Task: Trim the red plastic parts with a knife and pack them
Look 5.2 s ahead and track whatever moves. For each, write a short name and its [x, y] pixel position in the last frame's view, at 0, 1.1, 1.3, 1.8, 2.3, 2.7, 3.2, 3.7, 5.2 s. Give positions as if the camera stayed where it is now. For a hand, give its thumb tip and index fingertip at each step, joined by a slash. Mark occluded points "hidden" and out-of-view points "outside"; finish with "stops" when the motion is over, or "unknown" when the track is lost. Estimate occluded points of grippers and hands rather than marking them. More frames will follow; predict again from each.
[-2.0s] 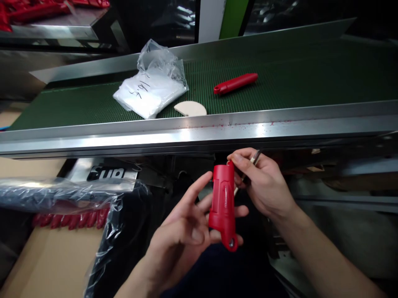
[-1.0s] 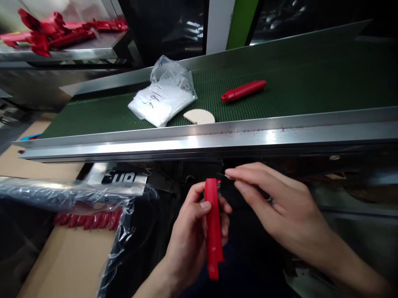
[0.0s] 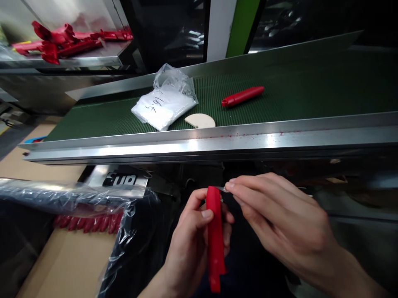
red plastic housing with eyelet: [215, 238] [201, 209] [200, 207] [209, 227] [195, 233] [203, 232] [204, 233] [200, 236] [200, 253]
craft knife with cream handle: [225, 190] [240, 239] [236, 226] [236, 198] [228, 194] [248, 192] [247, 191] [230, 188] [244, 193]
left hand: [212, 210]/[218, 199] [199, 185]/[202, 176] [199, 184]/[200, 176] [239, 237]/[212, 193] [211, 203]/[203, 201] [236, 228]/[215, 205] [233, 228]/[215, 210] [225, 231]/[216, 206] [194, 221]/[236, 238]
right hand: [247, 204]/[229, 192] [244, 251]/[220, 242] [260, 236]/[237, 229] [257, 215]/[240, 201] [250, 208]/[231, 197] [247, 204]/[226, 192] [247, 204]/[227, 192] [252, 202]/[232, 191] [248, 210]/[225, 203]

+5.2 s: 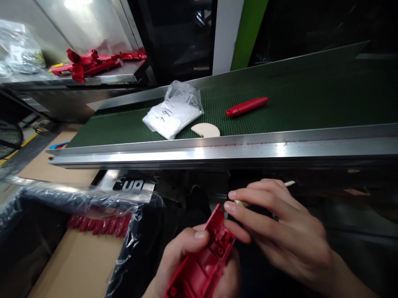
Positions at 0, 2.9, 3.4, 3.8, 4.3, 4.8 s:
red plastic housing with eyelet: [204, 258] hidden [160, 199] [165, 193] [171, 193] [169, 191]
craft knife with cream handle: [248, 202] hidden hidden hidden [211, 224] [207, 208]

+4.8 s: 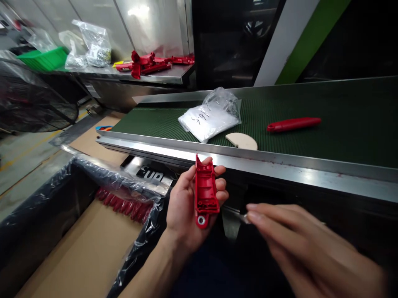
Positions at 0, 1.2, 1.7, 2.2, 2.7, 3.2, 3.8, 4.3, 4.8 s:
red plastic housing with eyelet: [206, 190] hidden hidden hidden [211, 205] [218, 202] [243, 208] [231, 221] [232, 210]
craft knife with cream handle: [245, 219] [338, 146] stops
small clear plastic bag: hidden hidden hidden [229, 94] [227, 206] [236, 202] [219, 201] [219, 196] [211, 198]
right hand: [277, 234]/[253, 218] [213, 115]/[217, 116] [214, 110]/[218, 110] [247, 93]/[246, 103] [238, 205]/[235, 215] [245, 198]/[242, 196] [280, 254]/[266, 239] [270, 262]/[244, 244] [246, 232]/[249, 228]

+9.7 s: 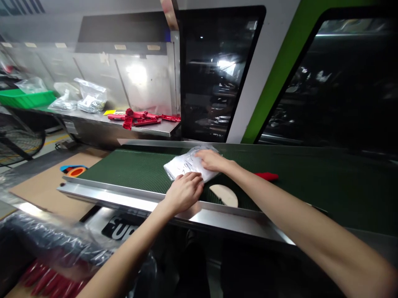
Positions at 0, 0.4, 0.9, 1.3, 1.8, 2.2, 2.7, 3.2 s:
red plastic housing: [266, 176] [266, 176] [266, 176] [266, 176] [266, 176] [266, 176] [264, 179] [275, 277]
small clear plastic bag: hidden hidden [228, 160] [250, 210] [259, 242] [252, 285] [242, 264] [241, 272]
left hand: [203, 185]/[205, 180] [203, 185]/[204, 181] [205, 184]/[205, 176] [253, 222]/[251, 231] [244, 247]/[239, 269] [248, 272]/outside [226, 248]/[214, 269] [220, 253]/[220, 274]
right hand: [196, 166]/[196, 161] [201, 168]/[203, 167] [237, 161]/[234, 164] [256, 220]/[248, 223] [271, 238]/[261, 234] [254, 277]/[265, 289] [269, 175]/[273, 173] outside

